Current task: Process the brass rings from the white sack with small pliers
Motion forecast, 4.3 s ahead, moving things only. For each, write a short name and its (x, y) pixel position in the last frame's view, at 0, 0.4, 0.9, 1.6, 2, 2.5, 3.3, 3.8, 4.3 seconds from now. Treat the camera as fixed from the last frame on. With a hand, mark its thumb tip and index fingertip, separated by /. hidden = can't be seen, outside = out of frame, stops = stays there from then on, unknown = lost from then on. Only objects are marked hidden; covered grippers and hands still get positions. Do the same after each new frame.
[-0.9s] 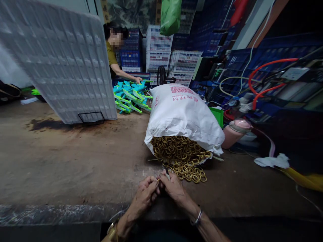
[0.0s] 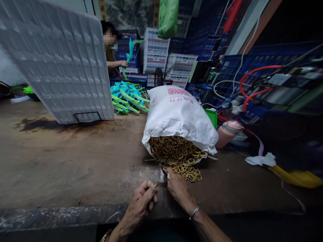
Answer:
small white-handled cutting tool: (167, 175) (167, 169) (165, 173) (163, 175) (158, 183) (164, 176) (164, 176) (161, 178) hidden
brass ring: hidden hidden (159, 175) (154, 180) (152, 181) (152, 180) hidden hidden hidden
left hand: (154, 184)/(154, 191) (150, 180)/(152, 179) (151, 177)/(151, 177) (152, 180)/(153, 187) (152, 179)/(151, 185) (151, 179)/(152, 185) (152, 178)/(150, 179) (154, 182)/(153, 187) (152, 179)/(153, 185)
right hand: (171, 179)/(166, 175) (170, 171)/(169, 168) (163, 175)/(161, 174) (156, 174)/(156, 180) (162, 188)/(155, 187) (169, 179)/(164, 178) (164, 177)/(162, 177) (155, 177)/(154, 179) unknown

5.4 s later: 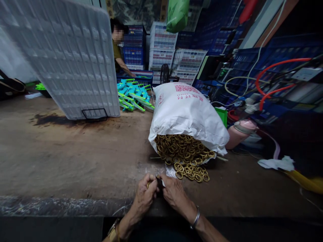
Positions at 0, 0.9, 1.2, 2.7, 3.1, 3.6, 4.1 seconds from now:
small white-handled cutting tool: (161, 183) (167, 170) (168, 173) (167, 173) (166, 174) (164, 176) (183, 176)
brass ring: hidden hidden (161, 177) (156, 178) (157, 178) (156, 182) hidden
left hand: (159, 180)/(156, 186) (151, 179)/(153, 177) (154, 177)/(153, 177) (156, 179)/(156, 184) (156, 179)/(156, 184) (156, 182)/(155, 187) (157, 179)/(159, 182)
right hand: (167, 188)/(159, 184) (172, 172)/(168, 170) (163, 173)/(164, 179) (158, 172)/(160, 181) (160, 173)/(159, 179) (171, 181)/(164, 177) (182, 176)/(182, 173)

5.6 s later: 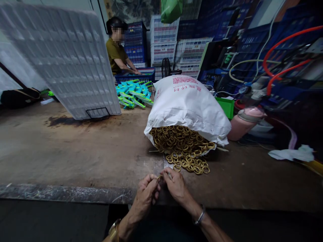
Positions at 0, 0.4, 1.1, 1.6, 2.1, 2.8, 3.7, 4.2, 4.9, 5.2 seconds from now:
small white-handled cutting tool: (169, 175) (163, 182) (169, 163) (170, 162) (165, 168) (166, 169) (162, 176) (161, 178) (168, 162) (167, 161)
handful of brass rings: hidden hidden (150, 193) (151, 188) (150, 185) (148, 181) (147, 181) (146, 181) (147, 188) (145, 189)
brass ring: hidden hidden hidden hidden (153, 168) (157, 175) (156, 174) (155, 176) hidden hidden
left hand: (157, 177)/(158, 184) (157, 176)/(156, 182) (155, 177)/(158, 184) (152, 174)/(154, 179) (150, 167)/(152, 175) (159, 174)/(159, 180) (155, 173)/(155, 181) (155, 175)/(155, 183) (150, 173)/(153, 180) (148, 175)/(153, 173)
right hand: (163, 174)/(161, 179) (168, 186)/(160, 183) (173, 165)/(170, 162) (172, 161)/(168, 162) (154, 166)/(157, 173) (158, 169)/(159, 175) (166, 182)/(158, 178) (166, 183)/(158, 180) (171, 164)/(169, 161) (169, 163)/(169, 161)

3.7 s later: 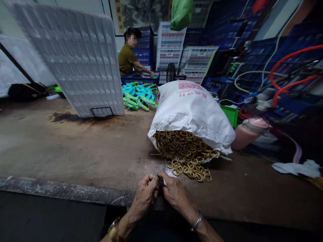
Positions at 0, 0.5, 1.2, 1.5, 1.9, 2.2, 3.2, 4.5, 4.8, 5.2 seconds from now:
small white-handled cutting tool: (163, 181) (162, 183) (170, 166) (169, 166) (164, 172) (163, 175) (164, 173) (160, 182) (159, 184) (176, 171)
handful of brass rings: (148, 184) (148, 185) (148, 192) (146, 193) (146, 191) (146, 182) hidden hidden (144, 183) (145, 202)
brass ring: hidden hidden hidden hidden hidden (155, 176) (155, 178) (154, 179) (153, 177) (152, 182)
left hand: (157, 177)/(156, 185) (157, 179)/(156, 187) (152, 176)/(155, 183) (150, 178)/(154, 177) (150, 175)/(150, 181) (156, 177)/(156, 180) (153, 175)/(153, 183) (153, 175)/(152, 183) (153, 178)/(151, 185) (150, 182)/(150, 190)
right hand: (167, 186)/(159, 182) (167, 188)/(159, 184) (173, 169)/(170, 165) (171, 168)/(171, 165) (167, 175)/(163, 171) (160, 176)/(159, 176) (155, 175)/(159, 179) (164, 187)/(157, 184) (165, 189)/(157, 182) (176, 174)/(172, 170)

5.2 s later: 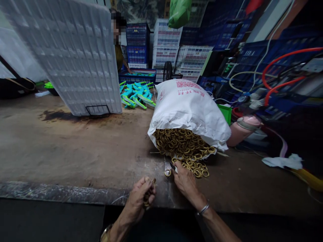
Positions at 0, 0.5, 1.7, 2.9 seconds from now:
small white-handled cutting tool: (175, 169) (169, 172) hidden (160, 181)
handful of brass rings: (147, 200) (146, 192) (148, 180) (145, 183)
brass ring: (168, 173) hidden (157, 174) (155, 178)
left hand: (151, 180)/(152, 188) (151, 176)/(152, 175) (158, 175)/(157, 182) (155, 178)/(153, 186)
right hand: (175, 172)/(171, 168) (168, 173)/(168, 172) unknown

